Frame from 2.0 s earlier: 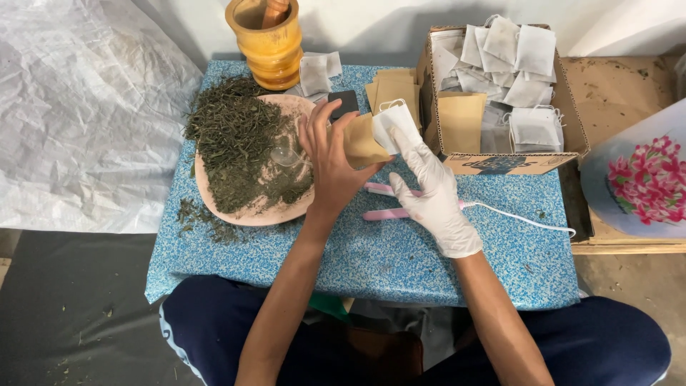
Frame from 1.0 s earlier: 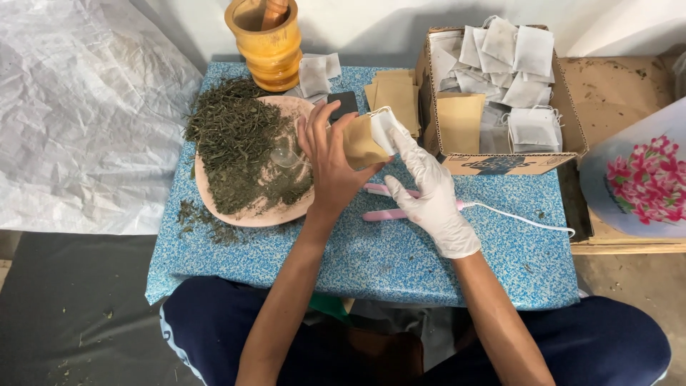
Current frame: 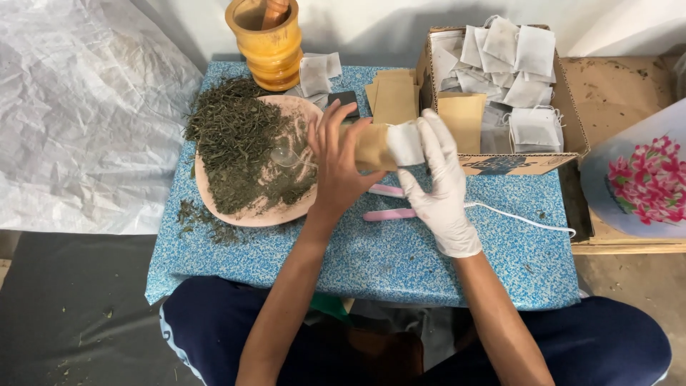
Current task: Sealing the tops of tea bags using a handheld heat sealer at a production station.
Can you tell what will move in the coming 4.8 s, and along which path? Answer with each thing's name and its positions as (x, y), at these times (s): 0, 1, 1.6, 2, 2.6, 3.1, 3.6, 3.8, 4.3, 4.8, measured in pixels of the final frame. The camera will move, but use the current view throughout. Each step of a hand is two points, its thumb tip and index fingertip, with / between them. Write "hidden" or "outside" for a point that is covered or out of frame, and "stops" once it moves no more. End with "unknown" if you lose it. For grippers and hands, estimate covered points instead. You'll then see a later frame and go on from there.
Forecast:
white tea bag: (404, 144) (403, 145) (396, 144) (395, 139) stops
left hand: (396, 162)/(371, 123) (396, 164)/(376, 123) (393, 159)/(369, 119) (393, 157)/(368, 119) (391, 156)/(364, 118) (389, 153)/(363, 116) (386, 153)/(361, 116) (386, 153)/(361, 117) (390, 155)/(362, 118) (392, 155)/(363, 119)
right hand: (401, 166)/(420, 122) (400, 164)/(399, 132) (396, 168)/(397, 137) (395, 166)/(392, 138) (388, 174)/(390, 139) (396, 169)/(394, 141) (392, 170)/(391, 141) (393, 170)/(393, 141) (389, 173)/(390, 141) (389, 170)/(394, 132)

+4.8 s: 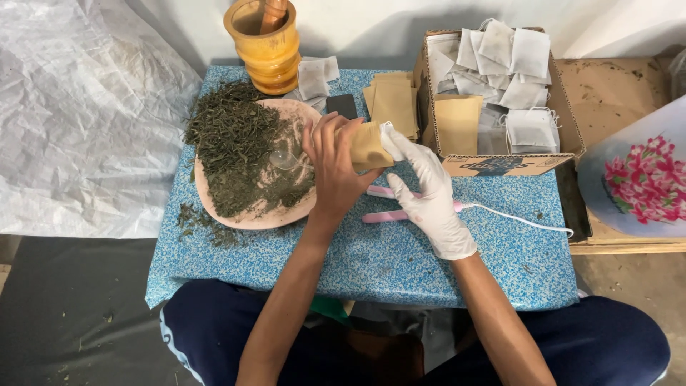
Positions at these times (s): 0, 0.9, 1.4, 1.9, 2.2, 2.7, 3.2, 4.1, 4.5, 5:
brown paper pouch: (367, 146) (370, 147) (371, 147) (371, 148) (372, 152) stops
left hand: (390, 157)/(361, 122) (392, 160)/(366, 123) (391, 160)/(367, 123) (391, 159)/(369, 125) (392, 164)/(372, 126) stops
right hand: (388, 172)/(392, 135) (390, 173)/(391, 148) (387, 174)/(391, 148) (389, 174)/(387, 149) (388, 176)/(386, 155) (395, 174)/(390, 155) (386, 180)/(384, 161) (386, 177)/(386, 162) (385, 175)/(385, 156) (389, 177)/(389, 154)

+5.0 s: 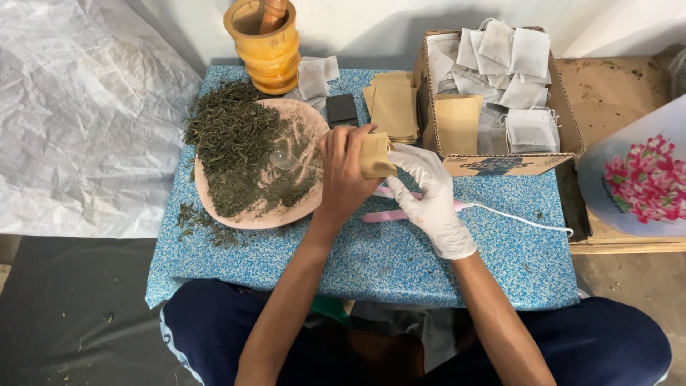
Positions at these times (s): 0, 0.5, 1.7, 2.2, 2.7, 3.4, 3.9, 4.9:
brown paper pouch: (373, 155) (376, 157) (382, 158) (375, 160) (374, 160) (380, 162) (369, 159) (399, 168)
left hand: (398, 161)/(375, 127) (402, 164)/(377, 127) (400, 161)/(380, 138) (396, 159)/(371, 137) (387, 158)/(369, 141) (393, 157)/(375, 148) (391, 153)/(364, 149) (400, 167)/(387, 167)
right hand: (388, 176)/(389, 154) (379, 181)/(386, 150) (384, 172)/(396, 146) (390, 172)/(393, 156) (384, 173)/(390, 165) (378, 180)/(383, 175) (382, 172)/(383, 165) (427, 151)/(425, 139)

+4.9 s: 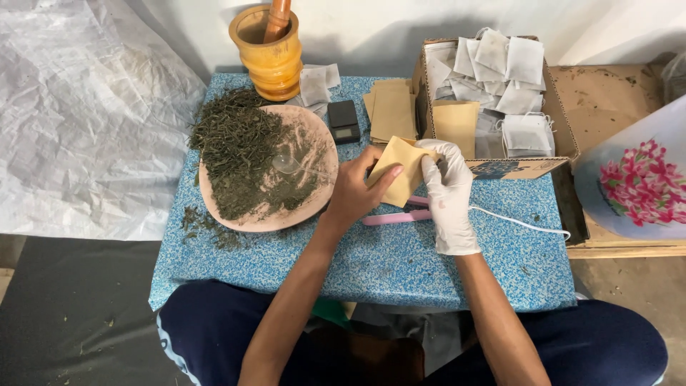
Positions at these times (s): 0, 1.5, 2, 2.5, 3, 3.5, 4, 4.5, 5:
brown paper pouch: (399, 172) (381, 167) (391, 171) (392, 166) (383, 163) (355, 143) stops
pink handheld heat sealer: (411, 210) (411, 210) (411, 210) (411, 210) (411, 210) (411, 210) (391, 209) (391, 209) (393, 186)
left hand: (400, 170)/(387, 171) (385, 155)/(372, 176) (388, 157)/(375, 174) (380, 151)/(372, 159) (368, 145)/(365, 154) (340, 132)/(339, 147) stops
right hand: (426, 155)/(424, 144) (380, 180)/(394, 145) (380, 172)/(390, 155) (393, 165)/(397, 158) (389, 169)/(390, 180) (374, 191)/(376, 179) (368, 234)/(371, 184) (373, 237)/(376, 190) (361, 208)/(370, 174)

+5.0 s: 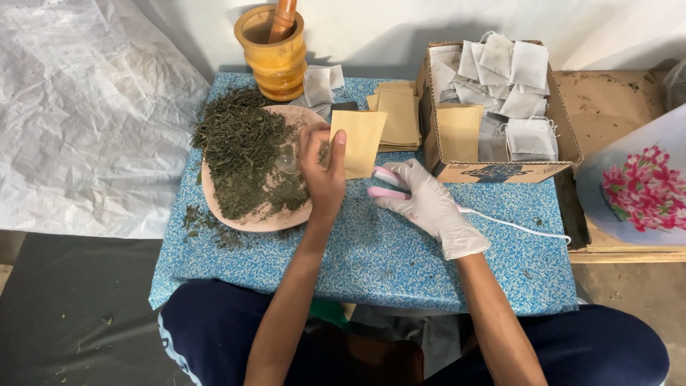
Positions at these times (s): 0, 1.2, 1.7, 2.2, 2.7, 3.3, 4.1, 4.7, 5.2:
brown paper pouch: (356, 145) (379, 161) (387, 174) (387, 178) (388, 180) (386, 192) (388, 194) (390, 192) (398, 184)
pink handheld heat sealer: (397, 188) (409, 173) (415, 170) (415, 170) (416, 171) (409, 176) (402, 180) (406, 179) (422, 173)
left hand: (341, 134)/(342, 147) (369, 149)/(366, 159) (385, 159)/(377, 168) (389, 163)/(383, 171) (390, 163)/(386, 173) (404, 179)/(397, 163) (402, 174)/(391, 179) (400, 173)/(392, 176) (402, 171)/(399, 172)
right hand: (363, 209)/(373, 175) (394, 179)/(410, 161) (394, 175)/(409, 158) (392, 176)/(408, 158) (389, 175)/(406, 159) (384, 180)/(396, 164) (410, 173)/(398, 173) (422, 163)/(427, 180) (441, 162)/(436, 178)

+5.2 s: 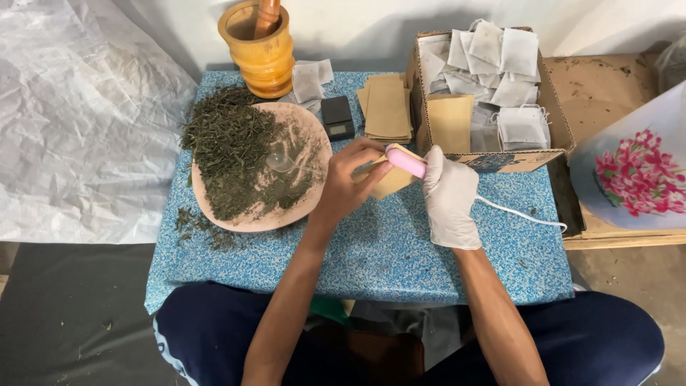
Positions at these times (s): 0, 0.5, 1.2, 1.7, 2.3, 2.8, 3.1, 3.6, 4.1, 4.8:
brown paper pouch: (388, 177) (385, 175) (384, 172) (383, 170) (382, 170) (379, 169) (377, 167) (374, 166) (369, 162) (365, 159)
left hand: (391, 164)/(389, 166) (388, 159)/(379, 168) (384, 157)/(374, 167) (382, 155)/(372, 166) (378, 153)/(371, 165) (375, 152)/(368, 164) (374, 150)/(367, 163) (370, 148)/(362, 161) (364, 144)/(356, 159) (356, 141)/(350, 156)

